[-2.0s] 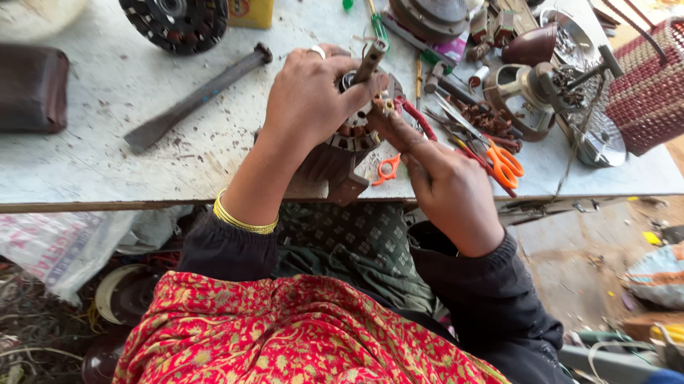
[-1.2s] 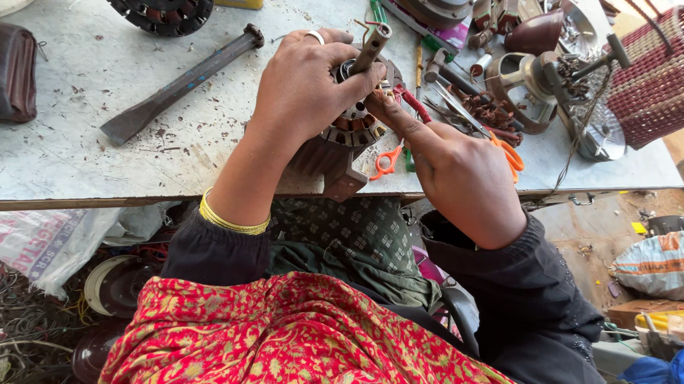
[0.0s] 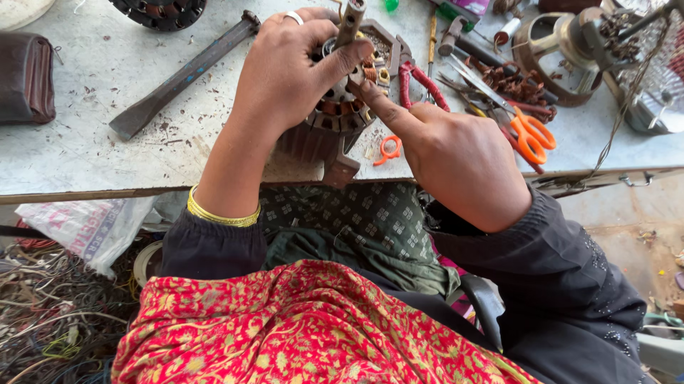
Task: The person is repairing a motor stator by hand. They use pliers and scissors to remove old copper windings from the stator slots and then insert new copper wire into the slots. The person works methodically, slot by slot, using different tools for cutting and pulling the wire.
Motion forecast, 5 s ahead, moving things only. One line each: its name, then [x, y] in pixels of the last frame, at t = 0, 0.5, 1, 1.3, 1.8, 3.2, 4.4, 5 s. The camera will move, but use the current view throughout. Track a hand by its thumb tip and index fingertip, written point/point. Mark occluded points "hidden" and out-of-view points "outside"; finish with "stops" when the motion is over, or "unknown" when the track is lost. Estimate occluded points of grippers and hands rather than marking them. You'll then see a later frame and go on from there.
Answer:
copper-wound stator with steel shaft: [344, 90] [343, 84] [344, 89] [339, 87] [346, 90] [341, 91] [341, 86] [356, 98]
flat rusty metal strip: [359, 92] [365, 92] [356, 99] [349, 103] [350, 113] [369, 102] [416, 182] [395, 110]
left hand: [368, 54]/[344, 44] [369, 45]/[342, 37] [366, 52]/[339, 39] [366, 54]/[341, 37] [357, 46]/[338, 40] [367, 60]/[342, 39] [355, 60]/[330, 44] [380, 68]/[364, 55]
right hand: [409, 131]/[367, 82] [412, 144]/[374, 82] [403, 152]/[366, 90] [394, 150]/[362, 91] [392, 158]/[357, 95] [411, 139]/[377, 78] [427, 206]/[424, 164] [431, 166]/[414, 95]

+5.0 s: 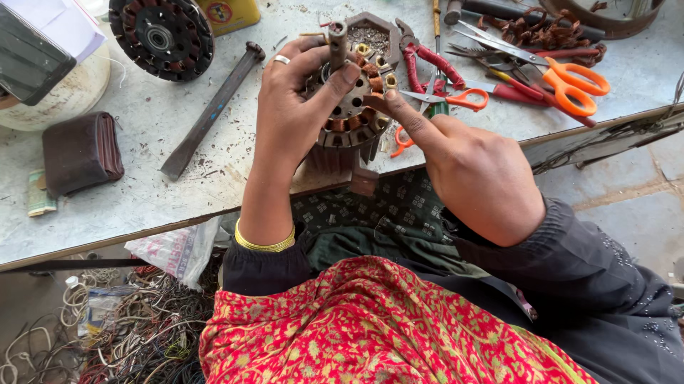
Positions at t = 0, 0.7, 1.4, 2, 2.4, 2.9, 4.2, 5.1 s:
copper-wound stator with steel shaft: [347, 101] [349, 92] [348, 94] [347, 91] [347, 92] [347, 92] [320, 51] [321, 37]
ribbed brown motor housing: [337, 162] [337, 162] [337, 162] [337, 162] [337, 162] [337, 162] [320, 103] [332, 107]
flat rusty metal strip: [379, 105] [374, 93] [399, 113] [448, 139] [414, 108] [421, 102] [428, 79] outside
left hand: [358, 71]/[348, 60] [355, 60]/[338, 46] [354, 65]/[336, 53] [351, 63]/[327, 52] [351, 65]/[330, 50] [348, 67]/[328, 58] [329, 116]/[267, 35] [360, 153]/[299, 58]
right hand: [431, 147]/[389, 88] [430, 140]/[387, 81] [426, 135]/[420, 92] [468, 135]/[458, 117] [441, 149]/[445, 96] [446, 136]/[441, 115] [447, 121]/[460, 72] outside

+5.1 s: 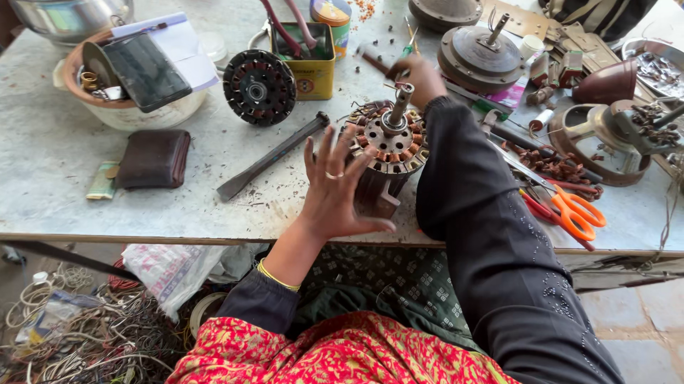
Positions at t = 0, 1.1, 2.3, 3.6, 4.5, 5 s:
copper-wound stator with steel shaft: [390, 137] [385, 50] [376, 16] hidden hidden hidden
ribbed brown motor housing: [379, 187] [388, 92] [356, 67] stops
flat rusty metal strip: [379, 64] [445, 85] [432, 100] hidden hidden hidden
black round stator with bearing: [259, 87] [259, 87] [258, 95] [261, 103] [334, 109] [357, 135]
left hand: [395, 229]/[371, 147] [398, 119]/[363, 52] [263, 65]/[227, 45] [271, 68]/[248, 89] [332, 68]/[333, 79] [358, 101]/[356, 112]
right hand: [396, 83]/[389, 78] [450, 124]/[446, 107] [451, 124]/[439, 111] [406, 2]/outside [386, 204]/[390, 141] [415, 231]/[422, 197]

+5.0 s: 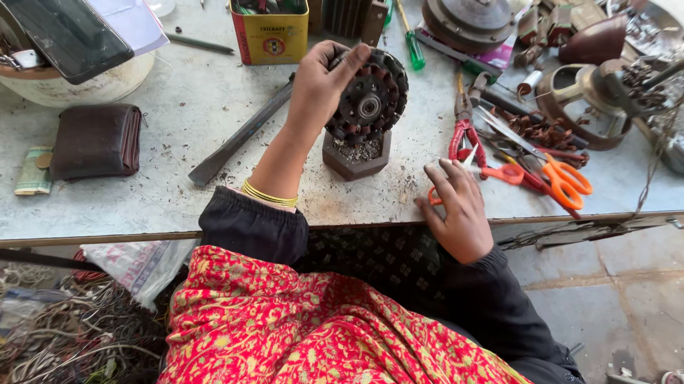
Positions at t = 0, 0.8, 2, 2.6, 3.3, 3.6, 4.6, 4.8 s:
black round stator with bearing: [363, 96] [392, 108] [391, 116] [388, 113] [379, 113] [367, 113] [374, 115] [384, 102]
large orange-handled scissors: [547, 163] [547, 163] [547, 163] [555, 159] [609, 174] [548, 199] [465, 224] [481, 221]
left hand: [364, 54]/[356, 68] [388, 103]/[386, 78] [379, 101]/[379, 89] [372, 85]/[373, 82] [380, 90]/[376, 89] [360, 66]/[344, 92] [422, 72]/[395, 62] [427, 151]/[391, 73]
right hand: [421, 200]/[429, 165] [432, 178]/[430, 162] [464, 178]/[462, 163] [573, 178]/[574, 162] [613, 208]/[623, 189] [551, 243]/[553, 216] [473, 260]/[473, 241] [493, 251]/[483, 235]

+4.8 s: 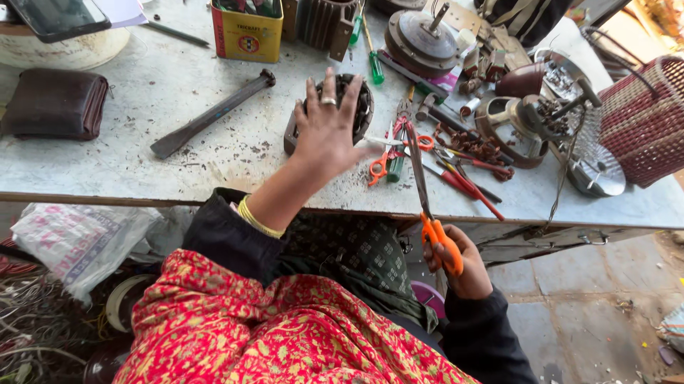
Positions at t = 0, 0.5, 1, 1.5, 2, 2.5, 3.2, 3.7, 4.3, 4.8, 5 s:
black round stator with bearing: [344, 105] [352, 105] [343, 104] [330, 143] [328, 139] [328, 139] [326, 169] [335, 182] [339, 188] stops
large orange-handled scissors: [429, 221] [429, 233] [420, 238] [411, 244] [402, 248] [410, 237] [372, 145] [381, 182] [437, 280] [437, 293] [437, 288]
left hand: [381, 152]/[351, 81] [338, 131]/[373, 89] [339, 130]/[353, 98] [328, 166]/[338, 135] [328, 157]/[334, 132] [333, 157]/[336, 129] [325, 188]/[334, 161] [336, 213]/[336, 181] [352, 223]/[333, 161] [356, 223]/[329, 149] [354, 222]/[330, 151]
right hand: [437, 246]/[430, 234] [440, 259]/[432, 248] [425, 266]/[416, 255] [415, 271]/[407, 261] [407, 272]/[397, 265] [411, 261]/[403, 253] [360, 169]/[358, 162] [370, 201]/[367, 195] [488, 307]/[431, 306] [502, 307]/[442, 319] [504, 298]/[451, 325]

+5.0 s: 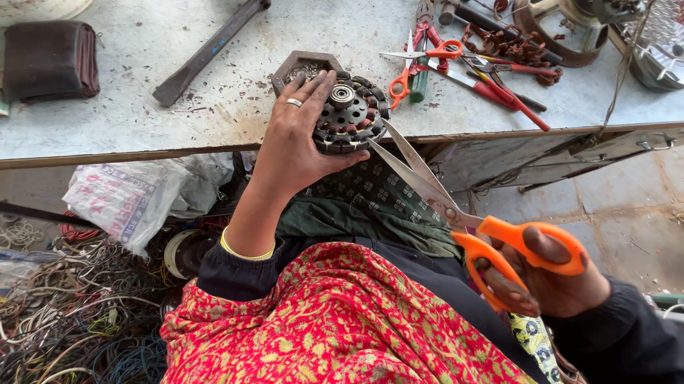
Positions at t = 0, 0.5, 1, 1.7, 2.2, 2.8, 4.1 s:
large orange-handled scissors: [462, 221] [436, 227] [451, 222] [423, 221] [455, 224] [448, 208] [430, 207]
left hand: [365, 156]/[330, 73] [370, 152]/[332, 78] [369, 151]/[331, 79] [372, 158]/[331, 82] [378, 158]/[334, 81] [379, 159]/[329, 82] [380, 164]/[326, 84]
right hand: [540, 227]/[477, 258] [445, 279]/[449, 253] [518, 240]/[468, 274] [417, 274]/[431, 249] [500, 245]/[471, 266] [457, 228]/[466, 246] [441, 238]/[440, 254]

